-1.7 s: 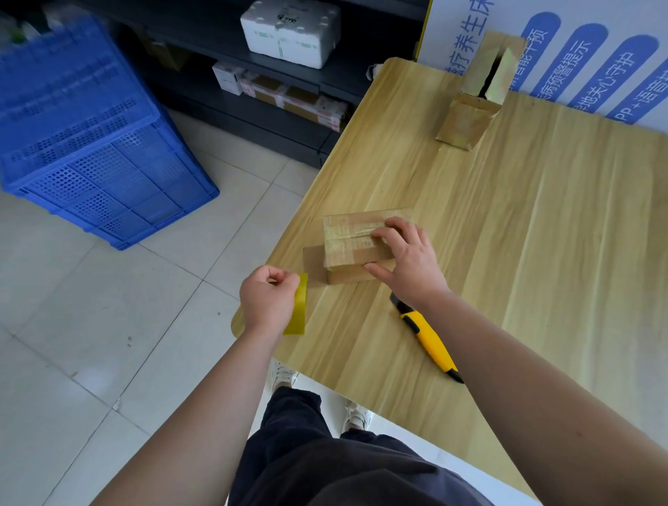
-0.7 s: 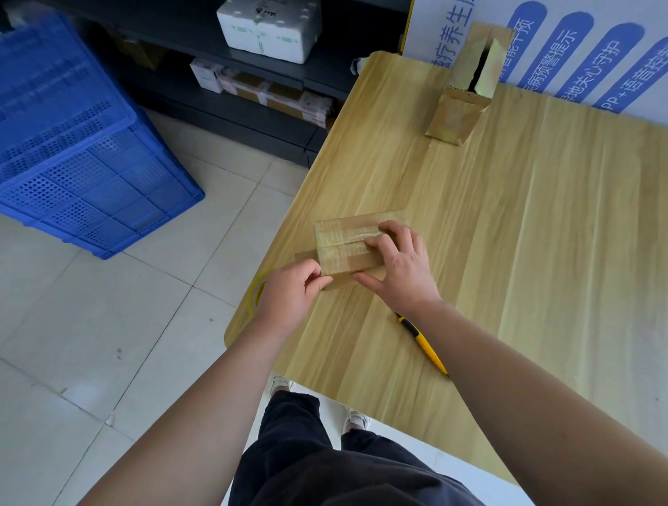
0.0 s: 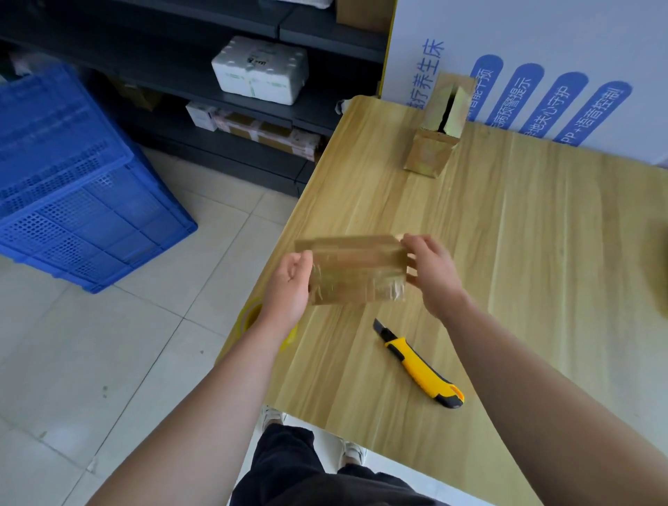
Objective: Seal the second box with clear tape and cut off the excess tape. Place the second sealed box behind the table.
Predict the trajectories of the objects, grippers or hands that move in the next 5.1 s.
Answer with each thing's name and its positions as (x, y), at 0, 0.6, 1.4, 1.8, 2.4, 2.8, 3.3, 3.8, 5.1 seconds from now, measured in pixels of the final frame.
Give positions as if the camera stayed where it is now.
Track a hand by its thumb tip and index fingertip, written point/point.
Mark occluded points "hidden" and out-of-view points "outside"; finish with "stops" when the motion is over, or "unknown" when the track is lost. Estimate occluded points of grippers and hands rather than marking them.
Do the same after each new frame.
small cardboard box with torn white label: (355, 271) (412, 265) (452, 240) (510, 165) (499, 145) stops
left hand: (310, 252)/(318, 264) (360, 259)/(372, 265) (428, 247)/(424, 232) (493, 168)/(487, 157) (483, 148)/(479, 137) (485, 141)/(478, 132) (548, 133)/(546, 127) outside outside
right hand: (401, 237)/(397, 243) (451, 260)/(450, 262) (469, 263)/(470, 251) (538, 173)/(533, 169) (522, 149)/(519, 149) (529, 146)/(522, 152) (586, 151)/(591, 144) outside outside

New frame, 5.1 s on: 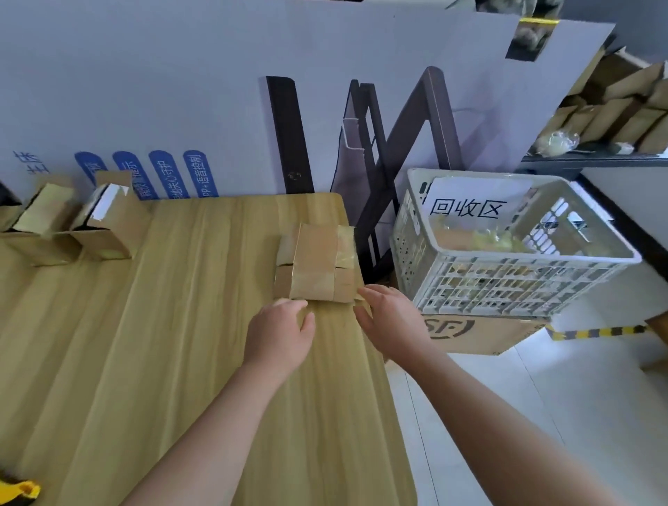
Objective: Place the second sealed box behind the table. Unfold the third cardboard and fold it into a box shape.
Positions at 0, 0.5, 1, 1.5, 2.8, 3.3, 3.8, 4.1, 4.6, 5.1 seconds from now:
plain brown folding cardboard box: (315, 263) (315, 263) (318, 265) (310, 274) (231, 375) outside outside outside outside outside
left hand: (309, 310)/(304, 300) (324, 284)/(318, 285) (334, 281)/(318, 283) (335, 282)/(298, 285) (279, 407)/(206, 445) outside outside outside outside outside
right hand: (359, 305)/(360, 296) (358, 258)/(352, 250) (351, 240)/(343, 233) (333, 249)/(327, 226) (281, 330)/(259, 283) outside/(150, 478) outside/(35, 474) outside/(17, 450) outside outside

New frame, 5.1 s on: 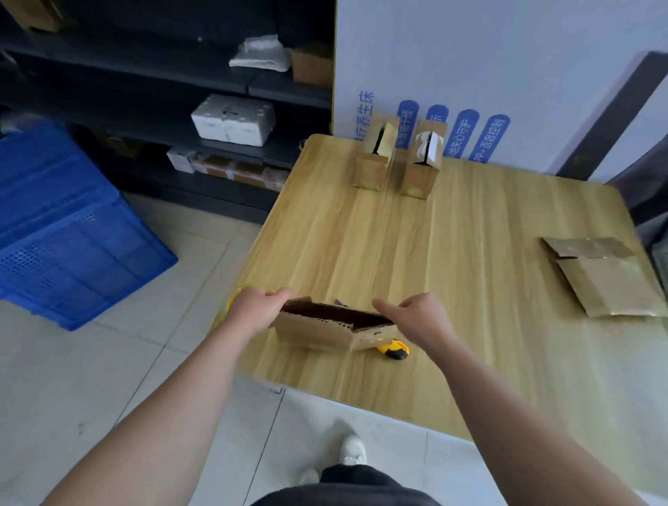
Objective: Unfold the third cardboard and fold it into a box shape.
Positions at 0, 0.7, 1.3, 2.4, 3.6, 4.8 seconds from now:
plain brown folding cardboard box: (334, 326) (318, 328) (315, 328) (316, 318) (315, 325) (308, 311)
left hand: (287, 293)/(271, 308) (299, 283)/(262, 307) (274, 276)/(276, 297) (299, 333)/(297, 266) (288, 317)/(285, 271) (289, 299)/(290, 294)
right hand: (377, 303)/(410, 320) (359, 298)/(375, 325) (354, 339)/(355, 325) (345, 331)/(363, 315) (358, 297)/(350, 287) (329, 312)/(337, 288)

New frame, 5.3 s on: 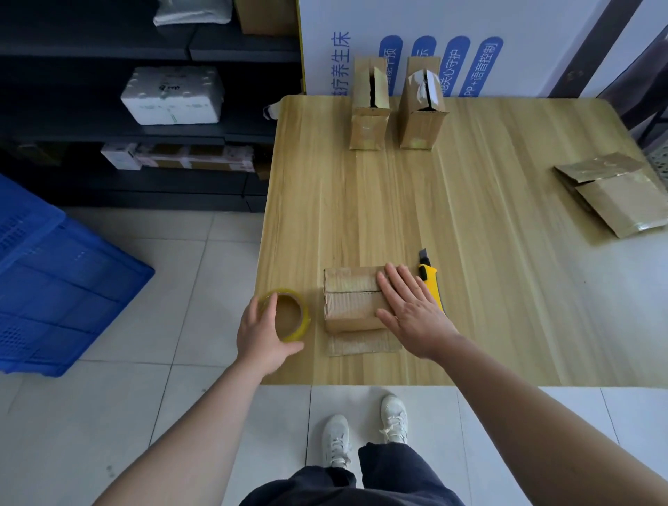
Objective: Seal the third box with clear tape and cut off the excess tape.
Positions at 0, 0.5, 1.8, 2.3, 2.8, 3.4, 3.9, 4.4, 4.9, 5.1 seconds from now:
yellowish roll of clear tape: (284, 315) (307, 292) (383, 287) (380, 287) (372, 280) (377, 282) (368, 282) (392, 284) (384, 281) (382, 281)
left hand: (302, 342)/(272, 292) (307, 302)/(302, 288) (353, 265)/(352, 258) (350, 262)/(354, 268) (326, 251)/(318, 240) (327, 280)/(337, 283) (312, 276)/(320, 287) (306, 285)/(316, 291) (302, 280)/(306, 297) (305, 284)/(307, 302)
right hand: (380, 307)/(382, 271) (379, 308)/(382, 271) (393, 280)/(375, 278) (388, 279)/(371, 281) (377, 265)/(373, 275) (368, 259)/(370, 272) (358, 260)/(384, 278) (364, 265)/(393, 271) (346, 257)/(366, 249) (345, 258)/(366, 253)

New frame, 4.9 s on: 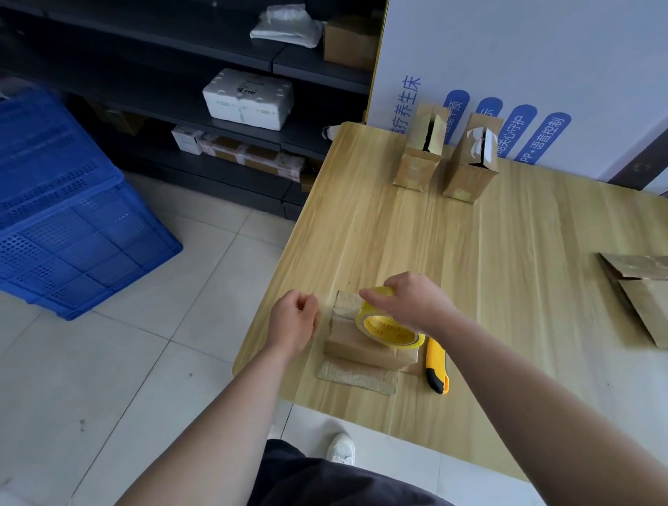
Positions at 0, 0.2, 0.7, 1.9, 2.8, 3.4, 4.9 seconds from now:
yellowish roll of clear tape: (390, 319) (389, 318) (388, 319) (426, 335) (420, 351) (399, 362) (381, 383)
plain brown folding cardboard box: (364, 344) (364, 344) (361, 344) (367, 338) (351, 330) (343, 327) (345, 319)
left hand: (312, 295)/(311, 313) (313, 300)/(311, 318) (326, 307)/(326, 321) (345, 348)/(348, 284) (316, 335)/(331, 273) (327, 291)/(326, 263) (363, 341)/(346, 274)
right hand: (360, 285)/(381, 282) (358, 285)/(381, 287) (355, 285)/(379, 282) (400, 299)/(430, 318) (392, 321)/(419, 339) (378, 325)/(403, 355) (391, 362)/(387, 382)

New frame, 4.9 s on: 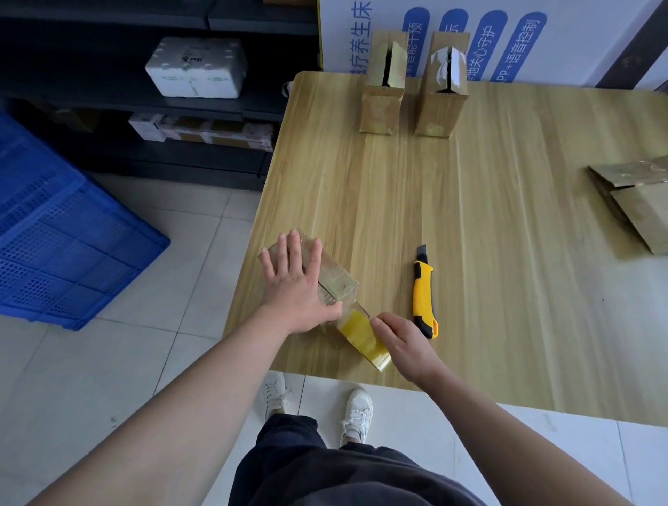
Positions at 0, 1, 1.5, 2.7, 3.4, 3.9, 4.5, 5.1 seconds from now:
yellowish roll of clear tape: (365, 339) (360, 335) (350, 338) (323, 338) (314, 336) (302, 350) (274, 335) (246, 261)
yellow and black utility knife: (424, 294) (424, 294) (421, 291) (365, 289) (397, 300) (412, 310) (412, 310) hidden
plain brown folding cardboard box: (313, 282) (319, 258) (319, 258) (319, 258) (319, 258) (312, 254) (307, 253) (283, 245)
left hand: (342, 301)/(314, 236) (344, 309)/(339, 309) (338, 302)/(334, 307) (329, 297)/(317, 297) (316, 299)/(312, 309) (306, 308)/(297, 312) (260, 296)/(258, 303) (225, 220)/(225, 231)
right hand: (372, 317)/(372, 337) (388, 301)/(398, 295) (425, 310)/(427, 294) (358, 282)/(392, 289) (399, 298)/(415, 300) (313, 290)/(328, 246) (299, 294)/(328, 257) (297, 247)/(308, 229)

